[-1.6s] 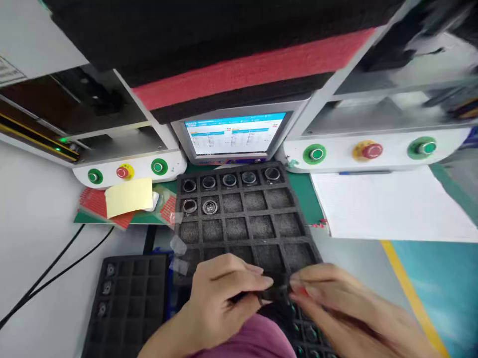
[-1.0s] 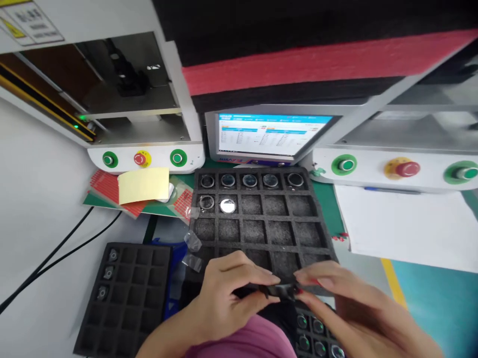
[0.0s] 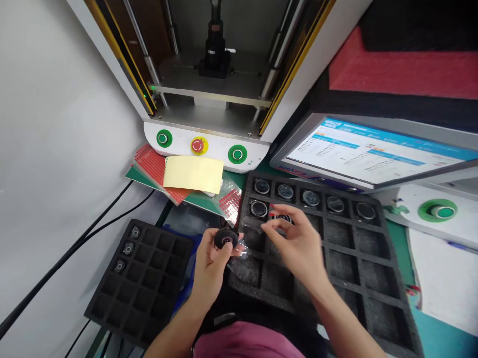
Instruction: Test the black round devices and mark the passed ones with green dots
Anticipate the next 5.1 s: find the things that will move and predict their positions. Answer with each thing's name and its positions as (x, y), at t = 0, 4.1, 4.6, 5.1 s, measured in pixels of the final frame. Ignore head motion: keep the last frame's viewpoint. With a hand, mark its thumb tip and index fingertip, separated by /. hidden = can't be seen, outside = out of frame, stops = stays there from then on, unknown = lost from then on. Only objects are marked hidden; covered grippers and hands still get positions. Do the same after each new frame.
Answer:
black round device: (119, 266) (113, 265) (325, 278) (405, 327)
left hand: (232, 238)/(229, 240) (123, 248)/(120, 249) (362, 298)/(346, 282) outside/(444, 336)
right hand: (264, 224)/(271, 210) (348, 285)/(348, 274) (411, 321)/outside unknown

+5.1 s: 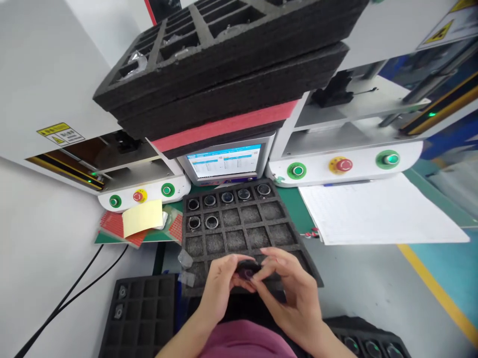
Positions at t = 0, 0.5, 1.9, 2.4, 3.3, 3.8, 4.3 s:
black round device: (248, 268) (257, 272) (284, 230) (241, 246) (221, 273) (236, 264) (251, 263)
clear plastic film piece: (247, 275) (253, 279) (286, 219) stops
left hand: (240, 253)/(256, 264) (256, 256)/(264, 281) (285, 240)/(290, 238) (243, 239)/(247, 247) (219, 282)/(226, 270) (239, 266)/(243, 245) (251, 288)/(252, 245)
right hand: (263, 274)/(274, 259) (272, 281)/(277, 266) (291, 201)/(296, 199) (280, 238)/(287, 233) (247, 265)/(265, 255) (248, 271)/(267, 264) (254, 271)/(277, 277)

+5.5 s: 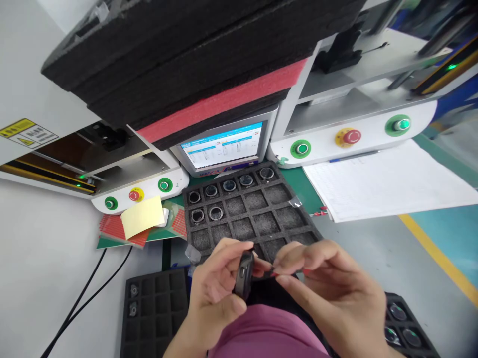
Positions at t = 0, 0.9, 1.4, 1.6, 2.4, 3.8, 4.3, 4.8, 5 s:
black round device: (245, 275) (246, 277) (271, 286) (271, 287) (265, 281) hidden hidden outside outside
left hand: (245, 308)/(252, 244) (244, 308)/(249, 244) (278, 324)/(269, 258) (280, 323)/(269, 259) (274, 314)/(263, 256) unknown
right hand: (278, 273)/(305, 277) (291, 276)/(326, 289) (281, 292)/(304, 286) (285, 299)/(307, 293) (271, 288)/(291, 277) unknown

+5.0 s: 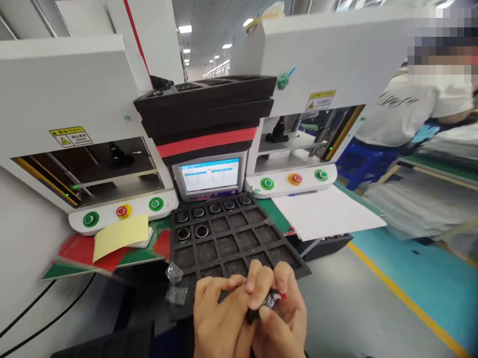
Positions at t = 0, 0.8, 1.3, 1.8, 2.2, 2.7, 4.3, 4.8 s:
black round device: (265, 303) (266, 306) (270, 310) (264, 310) (272, 310) (279, 307) (224, 248) (224, 248)
left hand: (248, 306)/(259, 300) (265, 297)/(264, 298) (262, 303)/(268, 293) (261, 298)/(264, 302) (267, 299)/(271, 301) (274, 299)/(278, 291) outside outside
right hand: (267, 303)/(279, 299) (271, 297)/(281, 285) (274, 296)/(287, 291) (269, 294)/(286, 294) (274, 295)/(290, 289) (279, 289)/(295, 284) unknown

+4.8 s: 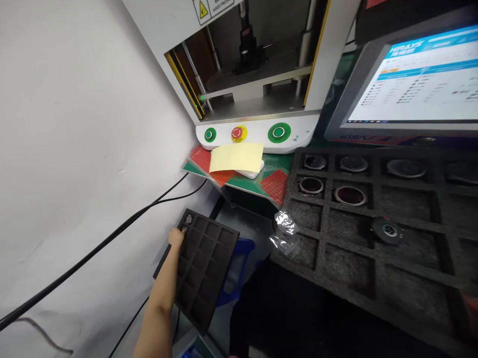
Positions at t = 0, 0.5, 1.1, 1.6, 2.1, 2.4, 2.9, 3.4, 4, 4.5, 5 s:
black round device: (183, 230) (204, 226) outside outside (316, 313) (301, 298) (342, 304) stops
clear plastic film piece: hidden hidden (425, 347) outside outside outside outside outside outside outside outside
left hand: (187, 220)/(187, 224) (207, 217)/(207, 218) outside/(438, 355) outside (313, 322)/(309, 311) (296, 297)/(292, 293) outside outside outside outside outside

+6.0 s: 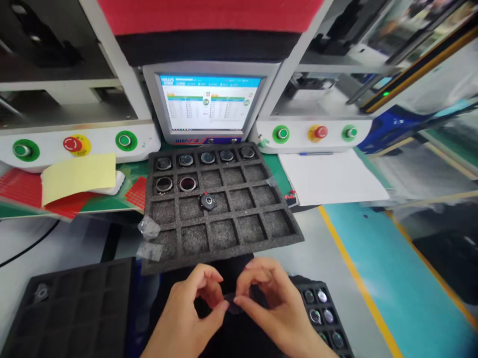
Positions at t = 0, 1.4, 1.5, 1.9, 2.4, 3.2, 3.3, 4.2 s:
black round device: hidden hidden (184, 293) (204, 301) (231, 348) (233, 297) (240, 301) (254, 309)
clear plastic film piece: (232, 302) (291, 205) stops
left hand: (222, 300)/(222, 288) (177, 294)/(186, 282) (182, 297)/(190, 296) (203, 310)/(215, 302) (232, 357)/(238, 327) (233, 308)/(230, 278) (237, 341)/(240, 284) outside/(250, 293)
right hand: (237, 297)/(245, 273) (261, 269)/(259, 276) (249, 278)/(248, 287) (252, 279)/(252, 291) (246, 290)/(258, 281) (240, 315)/(244, 330) (248, 317)/(250, 331) (266, 333)/(263, 345)

